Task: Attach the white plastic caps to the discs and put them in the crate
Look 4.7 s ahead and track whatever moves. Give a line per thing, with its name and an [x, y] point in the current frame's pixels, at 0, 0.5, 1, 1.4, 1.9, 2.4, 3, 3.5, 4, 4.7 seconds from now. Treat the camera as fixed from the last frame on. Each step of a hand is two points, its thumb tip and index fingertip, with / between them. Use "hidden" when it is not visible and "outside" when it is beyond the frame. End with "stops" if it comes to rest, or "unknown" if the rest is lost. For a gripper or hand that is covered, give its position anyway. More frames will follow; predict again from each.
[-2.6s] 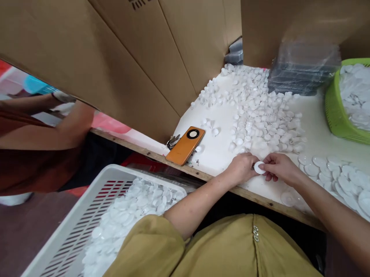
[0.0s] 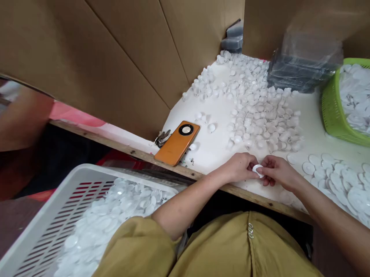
white plastic disc: [258, 170] [259, 172] [257, 171] [257, 168] [204, 176] hidden hidden hidden hidden hidden
white plastic disc: hidden hidden hidden hidden hidden hidden [281, 166] [263, 165] [261, 163] [266, 173]
left hand: [260, 178]/[256, 171] [255, 175]/[256, 172] [256, 175]/[255, 173] [259, 176]/[255, 169] [206, 181]/[206, 177] [237, 153]/[241, 143] [257, 165]/[258, 164] [263, 169]/[260, 165] [264, 169]/[259, 166] [267, 176]/[263, 168]
right hand: [255, 169]/[262, 169] [257, 169]/[265, 172] [255, 168]/[264, 170] [255, 169]/[262, 167] [281, 162]/[284, 165] [293, 164]/[296, 163] [283, 166]/[281, 164] [264, 165]/[268, 164] [262, 166]/[267, 164] [260, 166]/[266, 165]

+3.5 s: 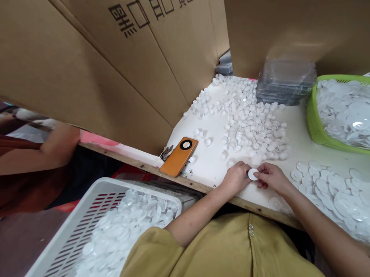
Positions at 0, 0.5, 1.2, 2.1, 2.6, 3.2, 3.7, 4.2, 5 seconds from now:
white plastic disc: [253, 174] [252, 172] [257, 182] hidden hidden hidden hidden hidden hidden
white plastic disc: hidden hidden hidden hidden hidden [264, 177] [248, 176] [247, 174] hidden
left hand: [254, 178]/[252, 174] [254, 178]/[250, 175] [256, 184]/[254, 177] [175, 185]/[176, 182] [247, 172]/[246, 165] [248, 181]/[251, 174] [251, 180]/[248, 176] [250, 181]/[245, 174] [155, 208]/[155, 204]
right hand: [253, 174]/[258, 173] [252, 175]/[256, 173] [251, 175]/[257, 174] [290, 178]/[293, 172] [286, 172]/[287, 171] [267, 173]/[267, 174] [247, 174]/[252, 175] [248, 174]/[252, 174] [302, 166]/[305, 163]

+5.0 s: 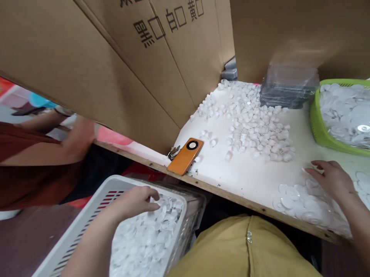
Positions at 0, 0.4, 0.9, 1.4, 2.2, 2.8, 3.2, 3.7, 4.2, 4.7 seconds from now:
white plastic disc: hidden [305, 167] [262, 175] [249, 173] [252, 172] [249, 171] [251, 171] hidden hidden hidden
white plastic disc: hidden hidden hidden hidden hidden hidden hidden hidden [298, 169] [272, 176]
small white plastic cap: hidden hidden hidden hidden hidden hidden hidden hidden [258, 152] [251, 172]
left hand: [162, 203]/[162, 200] [225, 161]/[231, 156] [251, 176]/[252, 169] [252, 179]/[250, 173] [253, 178]/[250, 173] [251, 179]/[248, 172] [252, 177]/[252, 172] unknown
right hand: [306, 167]/[309, 164] [301, 169]/[306, 165] [261, 173]/[265, 173] [249, 172]/[254, 171] [250, 171]/[257, 171] [249, 173]/[255, 171] [250, 173]/[254, 168] [317, 163]/[323, 164] [298, 169]/[298, 165] [271, 175]/[270, 173]

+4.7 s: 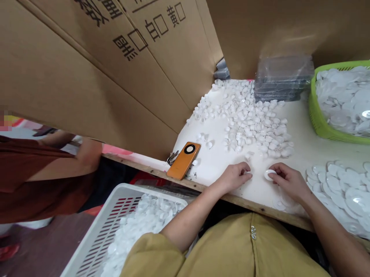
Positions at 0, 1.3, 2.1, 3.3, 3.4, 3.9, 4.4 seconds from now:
white plastic disc: [270, 175] [244, 168] hidden hidden hidden hidden hidden
white plastic disc: hidden hidden hidden [270, 170] [269, 171] [252, 169] [250, 169]
left hand: [251, 177]/[251, 171] [245, 172]/[243, 169] [161, 200]/[160, 202] [252, 169]/[256, 165] [252, 170]/[256, 167] [250, 173]/[250, 169] [251, 172]/[248, 168]
right hand: [269, 174]/[269, 172] [244, 169]/[249, 165] [363, 162]/[368, 164] [270, 167]/[271, 168] [269, 168]/[271, 170] [250, 166]/[256, 168] [249, 168]/[254, 168]

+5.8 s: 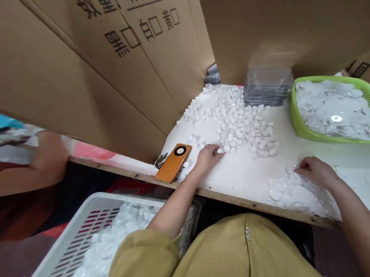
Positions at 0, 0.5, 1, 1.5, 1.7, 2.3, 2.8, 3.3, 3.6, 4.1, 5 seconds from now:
small white plastic cap: [220, 150] [241, 173] [247, 171] hidden hidden hidden hidden hidden hidden hidden hidden
white plastic disc: hidden hidden [291, 175] [248, 172] [247, 172] [247, 172] [246, 169] [203, 188] hidden hidden hidden
white plastic disc: hidden hidden hidden hidden hidden hidden hidden hidden hidden [288, 171] [241, 171]
left hand: [220, 154]/[219, 149] [239, 177]/[243, 173] [246, 176]/[249, 169] [249, 175]/[247, 172] [248, 173]/[247, 171] [250, 177]/[246, 172] [249, 177]/[246, 170] [204, 194]/[202, 191] [180, 183]/[182, 182] [232, 160]/[233, 153] [244, 175]/[242, 172]
right hand: [296, 168]/[302, 168] [293, 168]/[295, 164] [286, 174]/[292, 171] [246, 169]/[252, 168] [245, 170]/[250, 169] [247, 170]/[252, 170] [246, 171]/[251, 168] [277, 169]/[277, 168] [292, 174]/[292, 169] [288, 173]/[291, 169] [239, 170]/[245, 170]

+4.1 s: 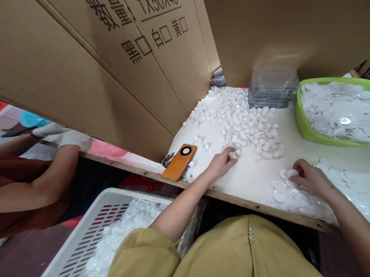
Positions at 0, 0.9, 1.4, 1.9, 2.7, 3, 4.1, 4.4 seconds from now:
white plastic disc: [293, 174] [244, 173] [244, 170] hidden hidden hidden hidden hidden
white plastic disc: hidden hidden hidden hidden [285, 166] [260, 170] [251, 168] [189, 194]
small white plastic cap: hidden hidden hidden hidden [256, 163] [251, 171] hidden hidden
left hand: [235, 161]/[237, 154] [248, 177]/[245, 173] [245, 175]/[243, 171] [156, 220]/[157, 220] [257, 168]/[259, 162] [252, 177]/[254, 170] [254, 174]/[252, 170] [191, 196]/[194, 193]
right hand: [292, 176]/[296, 172] [242, 171]/[248, 171] [243, 171]/[247, 168] [282, 172]/[286, 170] [285, 167]/[281, 166] [261, 169]/[262, 167] [248, 169]/[254, 168] [286, 166]/[289, 166]

